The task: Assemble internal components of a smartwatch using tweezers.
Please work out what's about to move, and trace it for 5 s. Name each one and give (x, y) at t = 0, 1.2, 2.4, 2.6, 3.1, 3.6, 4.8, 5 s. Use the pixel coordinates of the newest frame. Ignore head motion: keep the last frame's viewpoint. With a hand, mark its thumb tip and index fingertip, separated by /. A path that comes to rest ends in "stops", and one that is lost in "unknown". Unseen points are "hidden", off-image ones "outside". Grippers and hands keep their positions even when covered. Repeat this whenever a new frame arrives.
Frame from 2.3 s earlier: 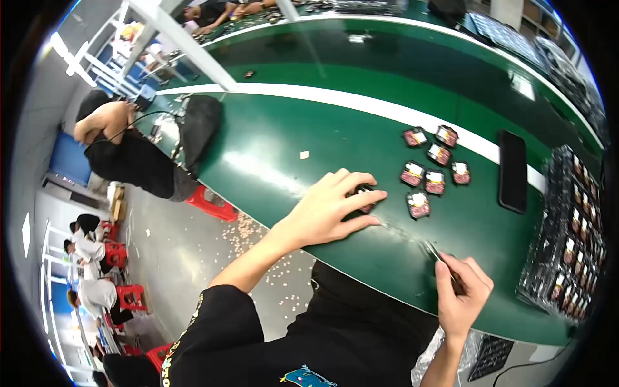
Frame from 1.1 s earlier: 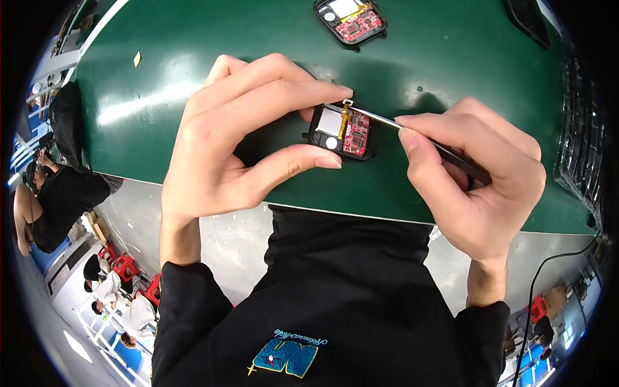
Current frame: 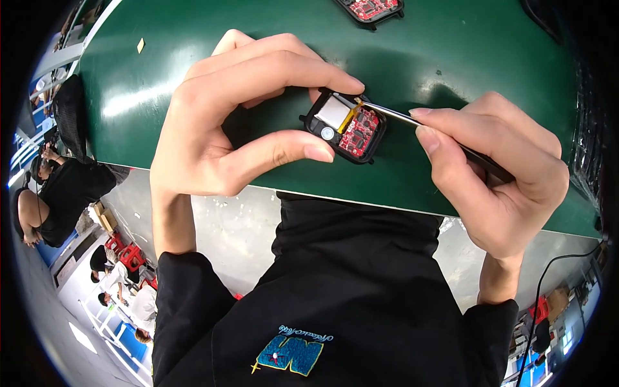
metal tweezers: (430, 131) (450, 174) hidden hidden hidden hidden hidden hidden
clear plastic tray: hidden hidden hidden hidden (470, 191) (531, 362) hidden hidden
open smartwatch case: (345, 126) (319, 108) (238, 90) (264, 78) (292, 74) (344, 84) hidden hidden
left hand: (329, 181)/(335, 80) (302, 146)/(315, 73) (258, 99)/(241, 61) (277, 96)/(255, 60) (293, 94)/(280, 55) (338, 108)/(328, 64) unknown
right hand: (431, 136)/(425, 114) (451, 192)/(481, 172) (442, 154)/(432, 157) (445, 152)/(435, 151) (475, 201)/(469, 200) outside/(503, 386) unknown

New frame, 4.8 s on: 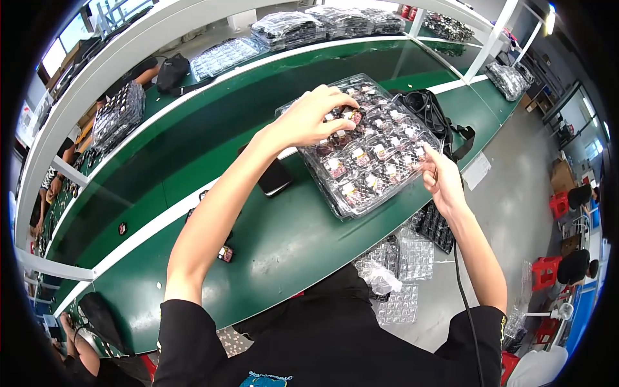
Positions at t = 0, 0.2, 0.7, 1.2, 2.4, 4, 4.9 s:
metal tweezers: hidden hidden hidden (431, 268) hidden (265, 238) (265, 238)
open smartwatch case: (352, 116) (362, 126) (368, 123) stops
open smartwatch case: (123, 228) (123, 228) (123, 228) (123, 228) (137, 219) (162, 243) (162, 243)
open smartwatch case: (193, 218) (193, 218) (193, 218) hidden hidden (231, 199) (341, 92)
left hand: (352, 127)/(356, 108) (358, 138)/(367, 120) (342, 143)/(340, 116) (250, 187)/(246, 158) (147, 216)/(141, 205) (237, 209)/(224, 193) (350, 98)/(345, 83)
right hand: (426, 146)/(426, 157) (432, 151)/(430, 161) (438, 160)/(439, 174) (426, 278)/(426, 269) (206, 246)/(202, 226) (358, 85)/(384, 95) (368, 63)/(377, 70)

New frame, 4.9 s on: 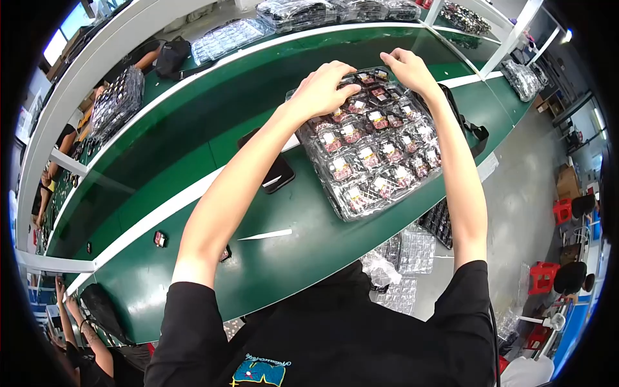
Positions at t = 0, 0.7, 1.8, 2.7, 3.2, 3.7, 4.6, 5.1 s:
metal tweezers: (268, 234) (268, 234) (268, 234) (268, 234) (268, 234) (268, 234) (237, 193) (244, 212)
open smartwatch case: (161, 239) (161, 239) (161, 239) (161, 239) (161, 239) (176, 235) (205, 227) (214, 232)
open smartwatch case: (207, 233) (207, 233) (215, 248) (385, 96) hidden hidden hidden hidden
open smartwatch case: (225, 253) (225, 253) (367, 127) (414, 107) (414, 106) (414, 106) hidden hidden
left hand: (358, 89)/(353, 71) (216, 244)/(208, 217) (217, 259)/(216, 232) (393, 112)/(390, 88) (350, 89)/(339, 60) (179, 208)/(171, 196) (222, 237)/(206, 206) (225, 249)/(215, 223)
right hand: (380, 51)/(388, 59) (248, 245)/(240, 224) (362, 143)/(369, 103) (424, 116)/(421, 100) (420, 142)/(419, 125) (275, 247)/(268, 220) (237, 195)/(239, 202) (237, 217)/(233, 213)

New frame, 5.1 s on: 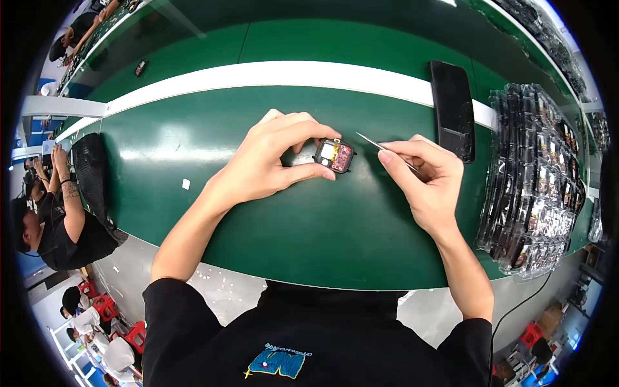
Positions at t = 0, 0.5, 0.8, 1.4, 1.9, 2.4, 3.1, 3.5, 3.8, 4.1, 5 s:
metal tweezers: (389, 153) (370, 164) (372, 163) (374, 160) (371, 161) (374, 163) (374, 164) (373, 166) (371, 167) (375, 167) (372, 173)
open smartwatch case: (335, 155) (330, 158) (330, 159) (332, 156) (328, 161) (329, 163) (329, 166) stops
left hand: (324, 180)/(336, 138) (317, 187)/(328, 139) (317, 186)/(330, 139) (314, 174)/(326, 135) (312, 184)/(324, 136) (310, 189)/(324, 138) (317, 187)/(329, 144) (313, 187)/(327, 144) (313, 188)/(326, 145) stops
right hand: (382, 155)/(380, 146) (368, 164)/(365, 158) (369, 163)/(364, 157) (375, 163)/(369, 146) (372, 166)/(364, 153) (374, 168)/(366, 157) (373, 170)/(364, 159) (371, 171)/(361, 160) (370, 172)/(361, 162) stops

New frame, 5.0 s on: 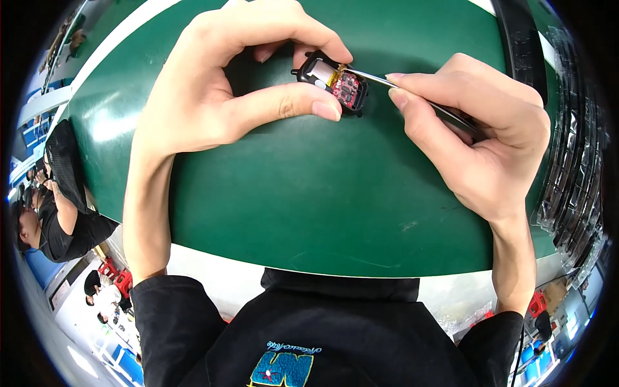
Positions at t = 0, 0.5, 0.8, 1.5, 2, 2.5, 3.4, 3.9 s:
metal tweezers: (411, 96) (441, 50) (406, 52) (375, 47) (409, 48) (413, 49) (423, 78) (404, 92)
open smartwatch case: (334, 83) (327, 74) (245, 6) hidden hidden hidden hidden hidden
open smartwatch case: outside outside outside outside outside outside (315, 69) (320, 82)
left hand: (316, 123)/(331, 55) (309, 106)/(335, 44) (257, 30)/outside unknown
right hand: (412, 98)/(399, 80) (429, 50)/(424, 36) (394, 49)/(387, 34) (377, 54)/(372, 49) (401, 48)/(398, 36) (402, 48)/(398, 37) (419, 82)/(412, 67) (403, 96)/(393, 81)

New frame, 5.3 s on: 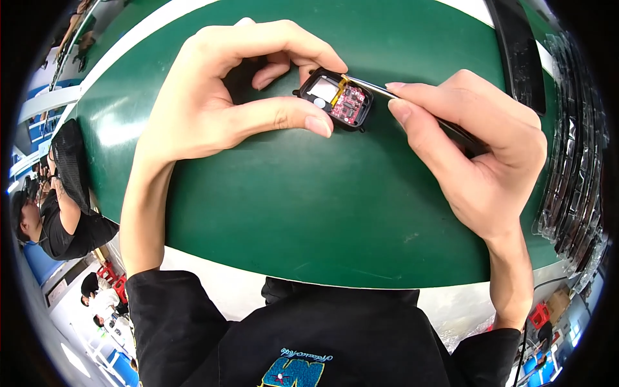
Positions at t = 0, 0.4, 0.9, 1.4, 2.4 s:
metal tweezers: (411, 104) (413, 110) (412, 115) (412, 120) (391, 63)
left hand: (312, 144)/(330, 65) (311, 154)/(335, 68) (313, 154)/(333, 82) (314, 150)/(333, 81) outside
right hand: (409, 111)/(397, 89) (408, 116)/(399, 99) (407, 121)/(396, 100) (412, 122)/(398, 104) (392, 69)/(383, 60)

